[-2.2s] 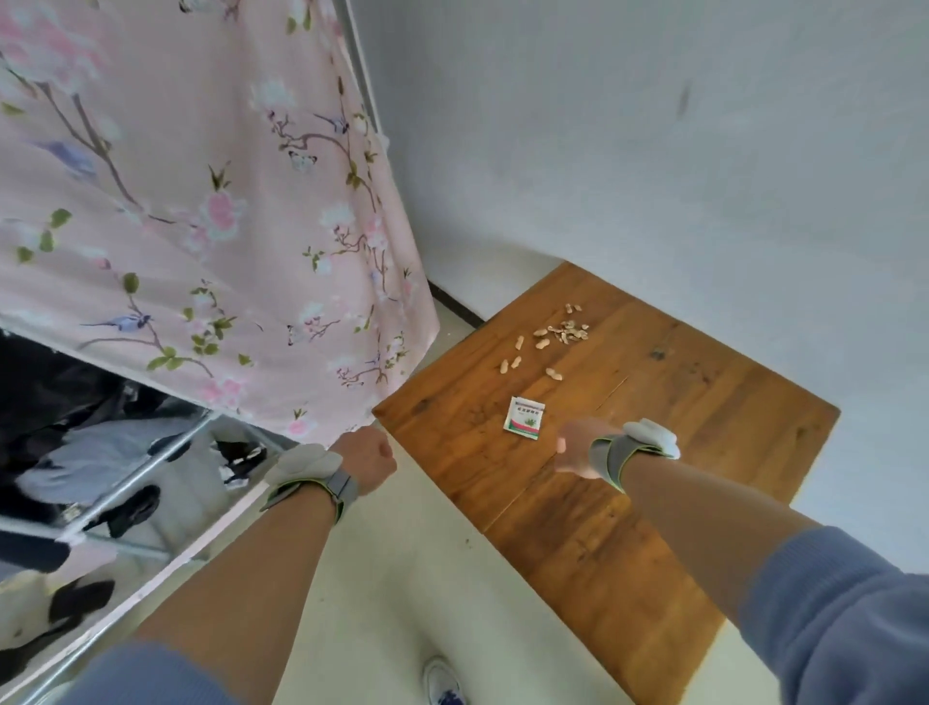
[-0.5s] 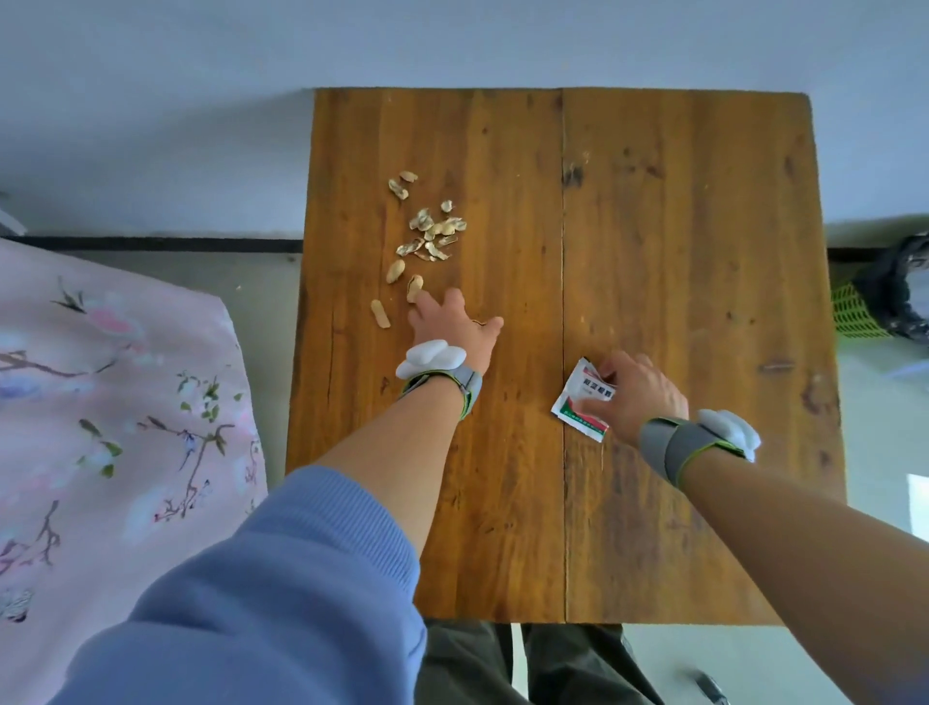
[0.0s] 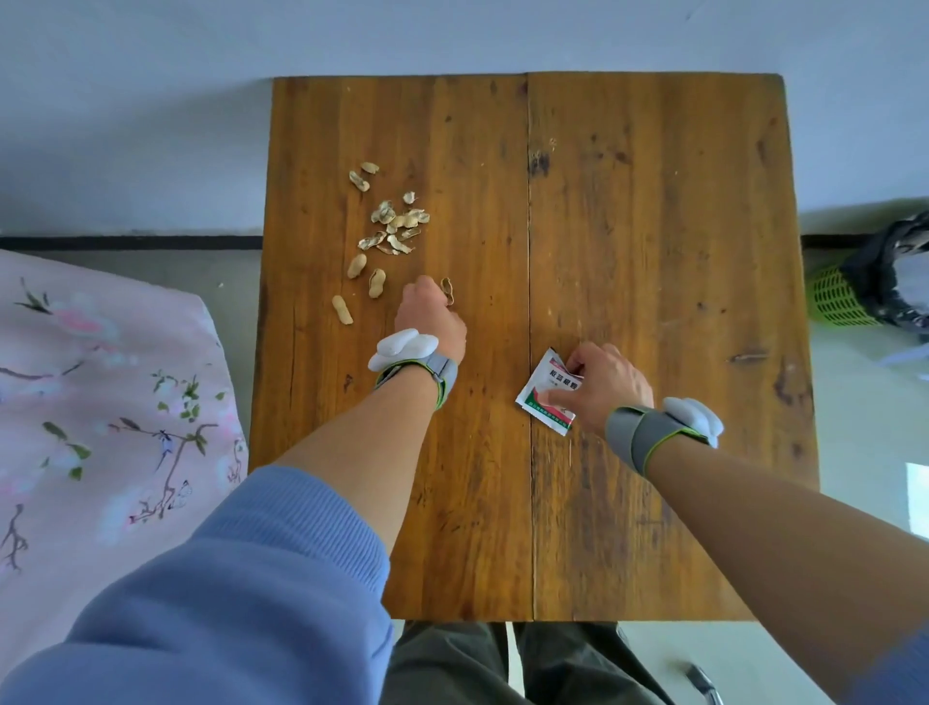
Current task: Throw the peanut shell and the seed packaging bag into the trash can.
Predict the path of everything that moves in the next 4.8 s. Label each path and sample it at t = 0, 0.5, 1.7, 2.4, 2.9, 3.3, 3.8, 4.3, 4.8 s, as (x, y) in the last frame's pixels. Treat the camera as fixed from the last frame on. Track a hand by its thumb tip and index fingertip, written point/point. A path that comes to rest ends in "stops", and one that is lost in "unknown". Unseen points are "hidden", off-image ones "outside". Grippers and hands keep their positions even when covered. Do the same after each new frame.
seed packet: (552, 391) (551, 392) outside outside outside outside outside outside outside
left hand: (437, 307)/(437, 297) (457, 294)/(445, 286) outside outside outside outside outside outside outside
right hand: (536, 392)/(567, 370) (538, 391)/(568, 373) outside outside outside outside outside outside outside

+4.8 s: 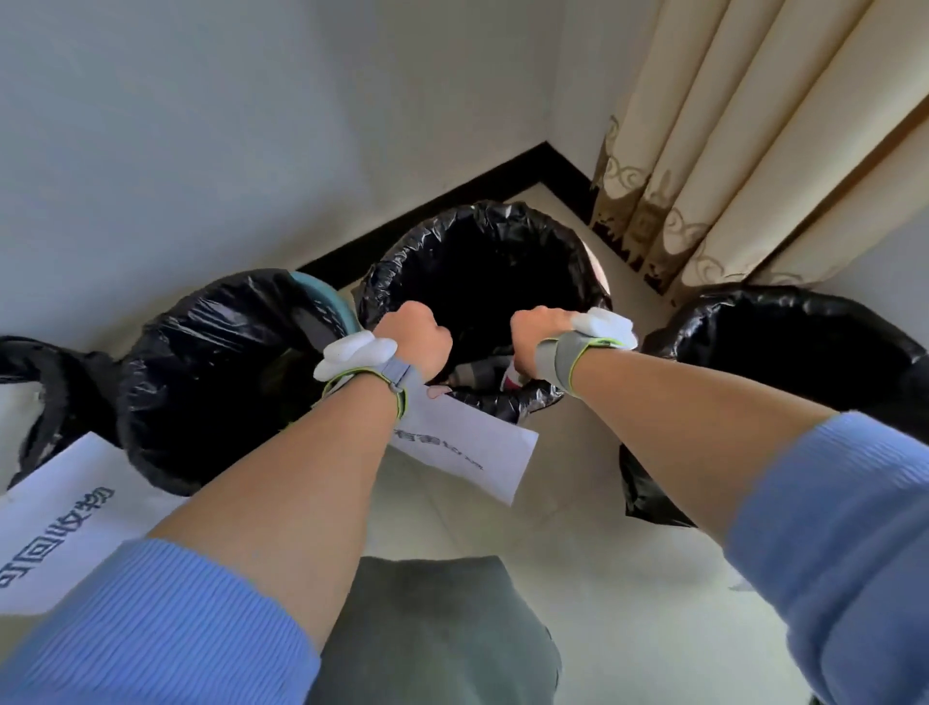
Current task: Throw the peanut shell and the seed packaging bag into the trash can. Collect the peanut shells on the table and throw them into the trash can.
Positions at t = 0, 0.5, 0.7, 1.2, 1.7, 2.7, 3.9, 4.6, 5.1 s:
left hand: (431, 327)/(433, 342) (496, 305)/(492, 323) (615, 322)/(609, 340) (749, 440)/(748, 445) (725, 428)/(709, 436) outside/(928, 285) unknown
right hand: (528, 359)/(527, 345) (675, 302)/(660, 297) (805, 318)/(793, 308) (908, 441)/outside (885, 445)/(900, 391) outside unknown

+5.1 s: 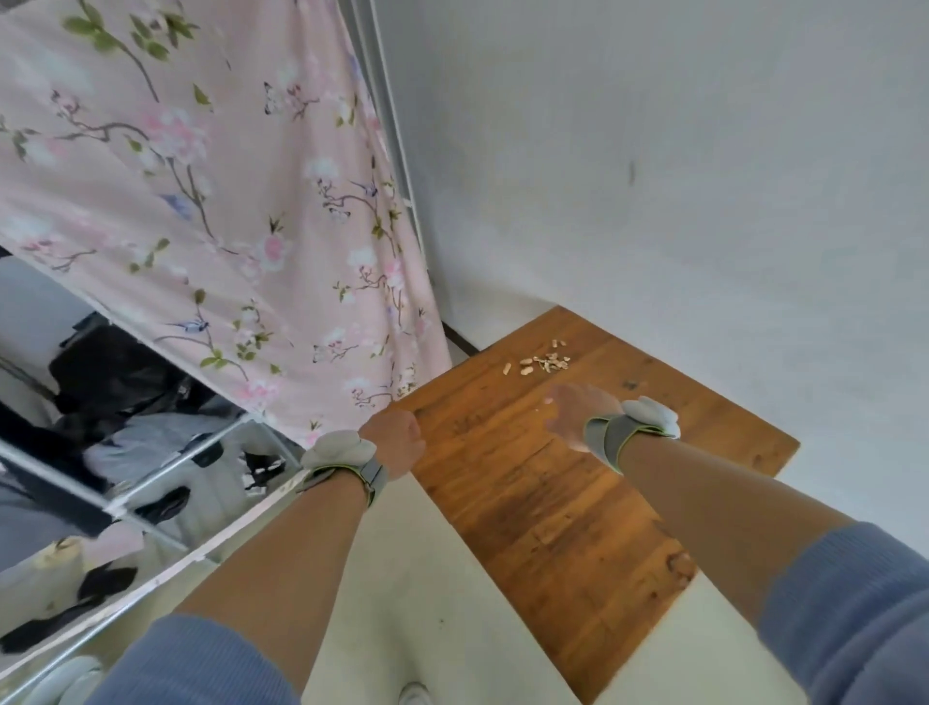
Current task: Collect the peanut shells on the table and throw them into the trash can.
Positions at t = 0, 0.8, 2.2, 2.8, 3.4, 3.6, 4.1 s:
bunch of broken peanut shells: (550, 362) (550, 362) (564, 374) (576, 384) (569, 384) (572, 386) (564, 389)
bunch of whole peanut shells: (520, 368) (520, 368) (530, 378) (534, 381) (538, 384) stops
left hand: (419, 440)/(418, 438) (439, 326)/(440, 326) (533, 372)/(536, 363) (563, 354)/(568, 350) (536, 382)/(539, 381) (532, 384)/(533, 369) (541, 386)/(530, 380)
right hand: (550, 415)/(544, 394) (538, 349)/(549, 344) (559, 371)/(567, 369) (575, 378)/(584, 379) (564, 388)/(574, 385) (581, 376)/(597, 371) (562, 385)/(573, 394)

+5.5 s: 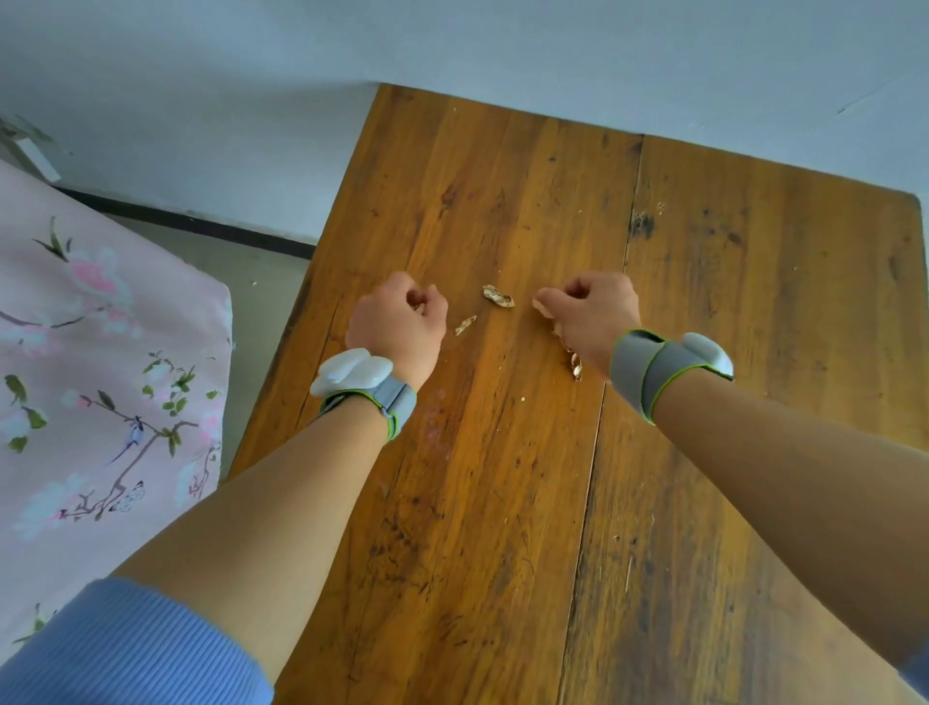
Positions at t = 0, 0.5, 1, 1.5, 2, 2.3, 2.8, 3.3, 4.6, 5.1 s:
bunch of broken peanut shells: (563, 337) (610, 360) hidden hidden hidden hidden hidden hidden hidden outside
bunch of whole peanut shells: (421, 307) (415, 360) (432, 389) hidden hidden hidden hidden hidden hidden hidden
left hand: (429, 280)/(419, 303) (426, 317)/(419, 346) (480, 338)/(456, 379) unknown
right hand: (542, 288)/(552, 309) (589, 312)/(611, 349) (727, 380)/(750, 431) unknown

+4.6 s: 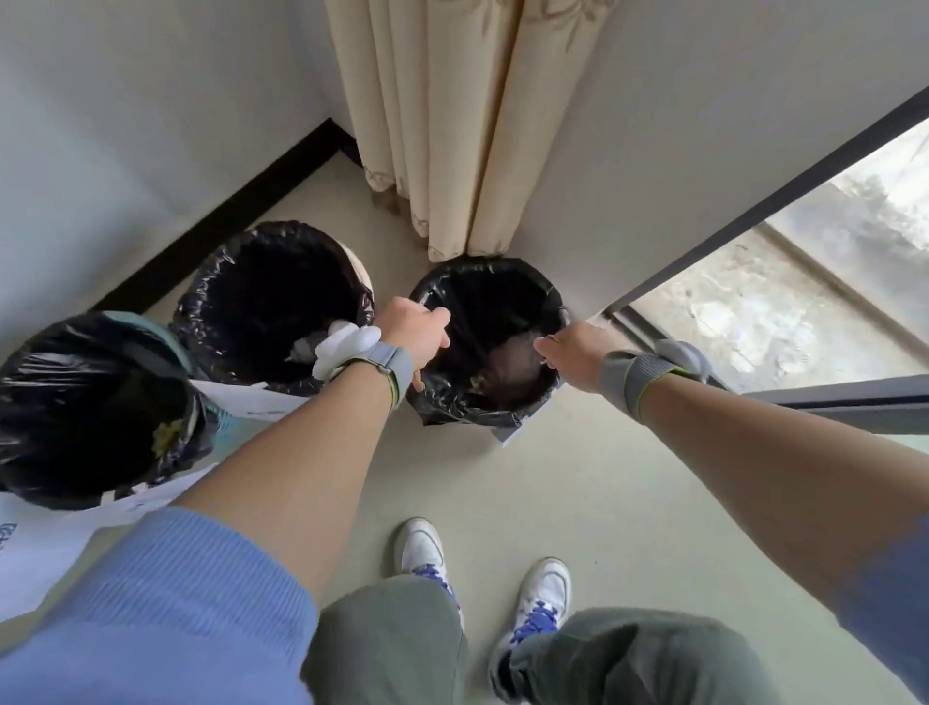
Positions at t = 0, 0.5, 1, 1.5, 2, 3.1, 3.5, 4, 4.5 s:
left hand: (442, 318)/(450, 347) (463, 329)/(457, 344) unknown
right hand: (541, 340)/(552, 370) (486, 371)/(487, 370) unknown

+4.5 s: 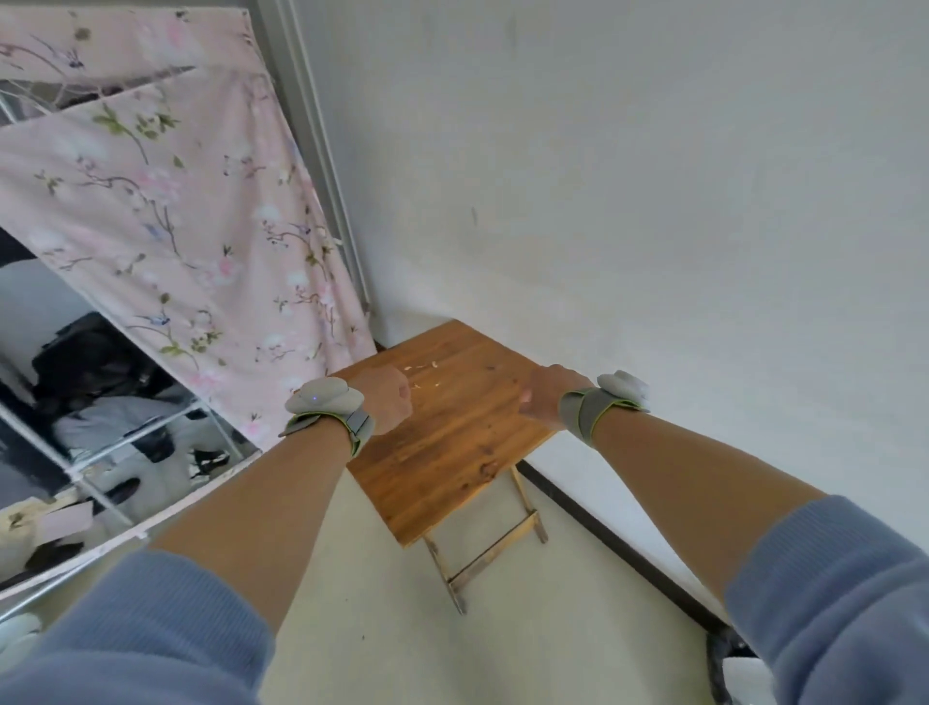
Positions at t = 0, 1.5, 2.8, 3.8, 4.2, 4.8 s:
peanut shell fragments: (434, 365) (434, 365) hidden (417, 391) hidden hidden
small peanut shell piece: hidden (414, 354) (435, 383) (439, 399) (438, 405) (442, 374)
left hand: (402, 398)/(402, 405) (353, 337)/(356, 341) (422, 364)/(423, 365) (416, 387)/(418, 386) (412, 388)/(414, 389) (409, 348)/(411, 348)
right hand: (524, 402)/(530, 395) (411, 354)/(419, 358) (441, 379)/(442, 382) (439, 399)/(438, 401) (439, 405)/(438, 406) (443, 374)/(439, 379)

